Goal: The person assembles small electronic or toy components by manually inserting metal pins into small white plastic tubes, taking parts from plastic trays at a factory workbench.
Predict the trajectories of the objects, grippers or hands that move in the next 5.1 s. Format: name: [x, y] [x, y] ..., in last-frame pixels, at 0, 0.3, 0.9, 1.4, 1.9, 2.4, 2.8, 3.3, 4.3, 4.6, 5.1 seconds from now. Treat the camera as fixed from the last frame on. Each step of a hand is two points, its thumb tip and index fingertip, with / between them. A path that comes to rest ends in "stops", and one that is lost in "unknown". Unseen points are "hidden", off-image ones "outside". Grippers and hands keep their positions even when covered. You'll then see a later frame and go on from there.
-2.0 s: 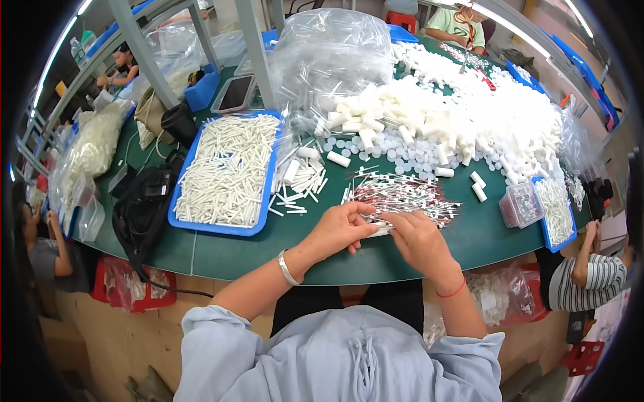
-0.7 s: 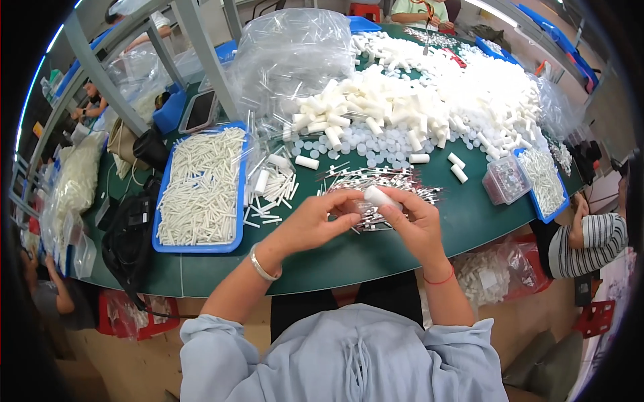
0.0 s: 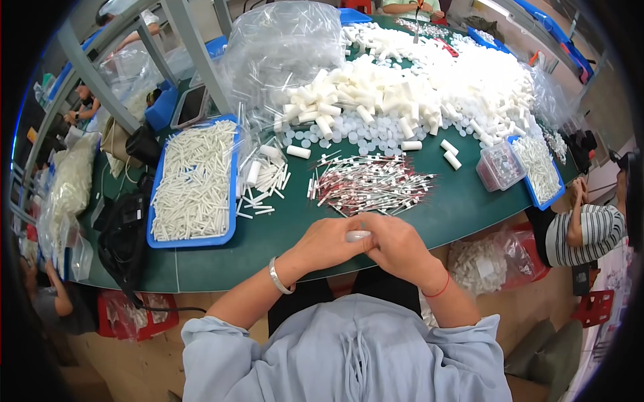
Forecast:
white foam cylinder: [357, 236] [364, 242] [371, 247] [366, 254] [396, 271] hidden hidden hidden hidden hidden hidden
metal pin with red wires: hidden hidden hidden hidden hidden hidden hidden hidden [352, 191] [364, 185] [413, 170]
thin white tube: hidden hidden hidden hidden hidden hidden hidden [308, 170] [343, 192] [356, 184] [394, 165]
left hand: [371, 235]/[363, 236] [370, 223]/[373, 244] [367, 234]/[368, 257] [366, 230]/[371, 258] [394, 242]/[406, 271] [289, 177]/[284, 176] [297, 169]/[292, 165] [307, 174]/[308, 170] [339, 198]/[339, 195] [354, 192]/[350, 187] [341, 136]/[340, 132]
right hand: [365, 243]/[359, 218] [368, 248]/[368, 219] [366, 249]/[348, 234] [380, 238]/[358, 221] [392, 285]/[404, 249] [445, 330]/[456, 316] [392, 188]/[393, 186] [330, 154]/[328, 151] [352, 190]/[349, 187] [363, 184]/[360, 182] [396, 169]/[392, 167]

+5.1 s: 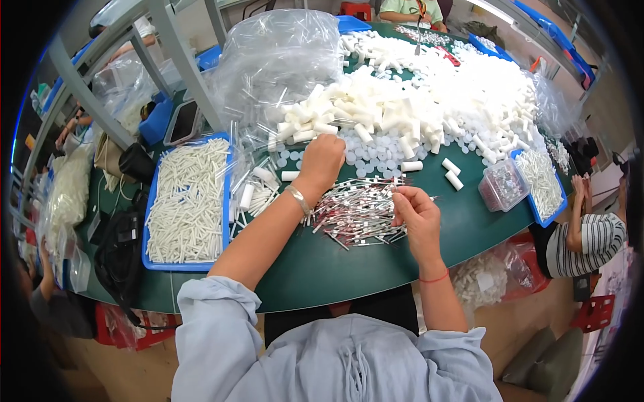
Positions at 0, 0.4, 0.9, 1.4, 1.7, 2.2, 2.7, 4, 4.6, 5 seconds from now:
white foam cylinder: [290, 176] [290, 176] [290, 176] [290, 176] [290, 176] [290, 176] [290, 176] [352, 230] [342, 242] [345, 235]
metal pin with red wires: [415, 196] [381, 210] [380, 228] [391, 229] [385, 233] [372, 236] [388, 219] [371, 227] hidden hidden
translucent round cap: hidden [367, 205] [351, 212] [355, 219] [360, 226] [364, 233] [377, 215] [366, 223] hidden hidden
left hand: [341, 156]/[340, 151] [362, 203]/[367, 193] [344, 212]/[354, 202] [351, 222]/[357, 206] [359, 232]/[362, 215] [360, 234]/[362, 226] [341, 193]/[337, 171] [355, 230]/[361, 218] [340, 236]/[341, 221] [259, 167]/[253, 156]
right hand: [398, 195]/[394, 192] [378, 210]/[375, 204] [376, 228]/[373, 223] [380, 228]/[380, 224] [377, 233]/[378, 228] [373, 235]/[376, 234] [384, 218]/[382, 218] [365, 231]/[367, 224] [363, 242]/[355, 228] [347, 241]/[352, 228]

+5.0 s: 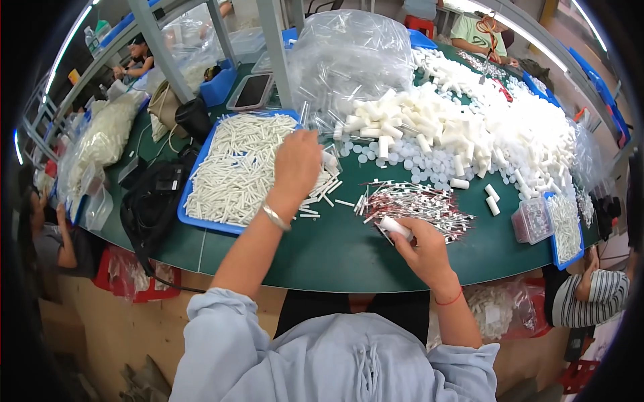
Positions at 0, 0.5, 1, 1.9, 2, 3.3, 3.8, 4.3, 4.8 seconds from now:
white foam cylinder: [395, 228] [421, 212] [414, 248] [418, 280] [418, 283] [421, 296] [435, 336] hidden hidden
clear plastic tube: hidden [366, 178] [398, 237] hidden hidden hidden hidden hidden hidden
left hand: [321, 151]/[317, 139] [365, 183]/[366, 171] [401, 242]/[396, 237] [416, 267]/[412, 283] [415, 269]/[411, 286] [421, 266]/[420, 297] [434, 312]/[430, 336] [340, 202]/[341, 196] [341, 201]/[341, 195]
right hand: [392, 236]/[399, 224] [419, 219]/[420, 206] [411, 255]/[415, 242] [414, 283]/[410, 263] [415, 284]/[407, 264] [404, 318]/[437, 284] [415, 346]/[440, 323] [465, 313]/[474, 297] [369, 180]/[371, 180]

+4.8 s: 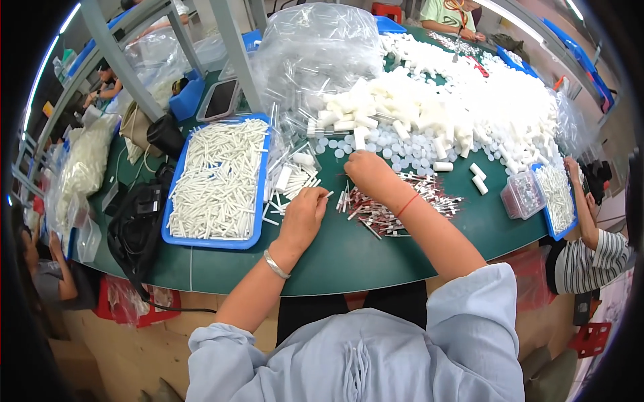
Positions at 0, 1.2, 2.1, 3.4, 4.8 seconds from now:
metal pin with red wires: hidden [373, 216] [408, 198] [400, 224] [412, 233]
translucent round cap: hidden hidden hidden [378, 203] [376, 222]
thin white tube: [328, 195] [368, 217] hidden hidden hidden
left hand: [324, 199]/[323, 194] [365, 223]/[364, 216] [334, 178]/[332, 171] [368, 201]/[375, 193] [375, 226]/[380, 212]
right hand: [350, 174]/[353, 174] [378, 216]/[377, 218] [407, 200]/[403, 198] [406, 223]/[403, 229] [403, 231]/[402, 231]

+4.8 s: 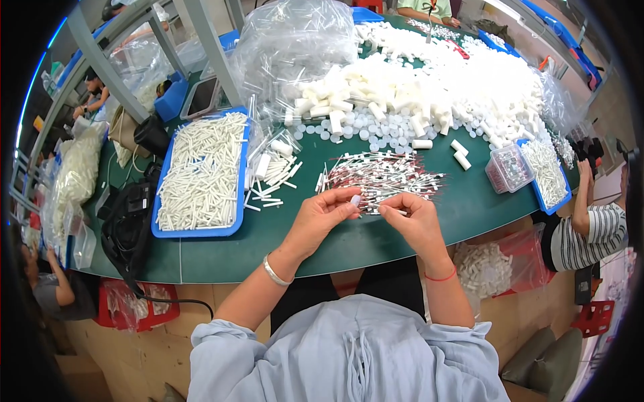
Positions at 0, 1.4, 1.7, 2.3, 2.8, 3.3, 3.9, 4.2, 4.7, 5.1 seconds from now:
white foam cylinder: [336, 122] [336, 122] [336, 122] [345, 146] [357, 189] [359, 200] [355, 194] [368, 188] [369, 200] [366, 232]
metal pin with red wires: [392, 210] [376, 204] [408, 181] [421, 169] [378, 186] hidden hidden hidden hidden hidden
translucent round cap: [355, 201] [371, 204] [389, 182] [406, 169] [369, 181] hidden hidden hidden hidden hidden
left hand: [354, 204]/[359, 191] [370, 209]/[369, 200] [362, 146]/[350, 139] [348, 154]/[339, 145] [361, 192]/[363, 186] [359, 197]/[360, 194] [285, 148]/[276, 139] [277, 144]/[273, 133] [360, 202]/[359, 195] [371, 223]/[369, 236]
right hand: [383, 208]/[383, 209] [378, 206]/[377, 210] [394, 182]/[392, 184] [408, 171]/[404, 169] [371, 188]/[371, 181] [381, 199]/[375, 189] [360, 206]/[360, 188] [369, 195]/[371, 182] [375, 207]/[371, 191] [370, 231]/[367, 210]

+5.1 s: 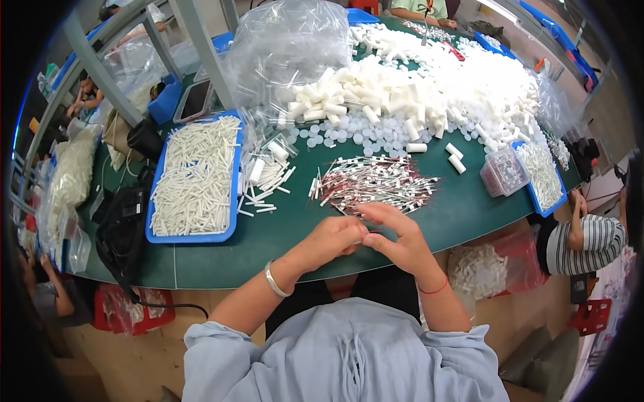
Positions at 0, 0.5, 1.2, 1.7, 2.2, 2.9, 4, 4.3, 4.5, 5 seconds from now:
white foam cylinder: [359, 239] [365, 254] [373, 274] [401, 290] hidden hidden hidden hidden hidden hidden
metal pin with red wires: hidden hidden hidden hidden hidden hidden [339, 185] [341, 187] [341, 192] [345, 197]
left hand: [364, 229]/[363, 241] [368, 251]/[365, 269] [371, 253]/[373, 277] [394, 262]/[398, 286] [382, 262]/[384, 246] [310, 184]/[307, 181] [326, 187]/[328, 184] [327, 191]/[329, 188] [329, 194]/[331, 190] [339, 208]/[340, 201]
right hand: [363, 237]/[360, 216] [369, 260]/[351, 239] [384, 262]/[360, 246] [381, 305]/[405, 270] [432, 339]/[451, 318] [319, 174]/[326, 172] [346, 188]/[343, 181] [350, 192]/[347, 186] [351, 194]/[348, 188] [349, 210]/[338, 187]

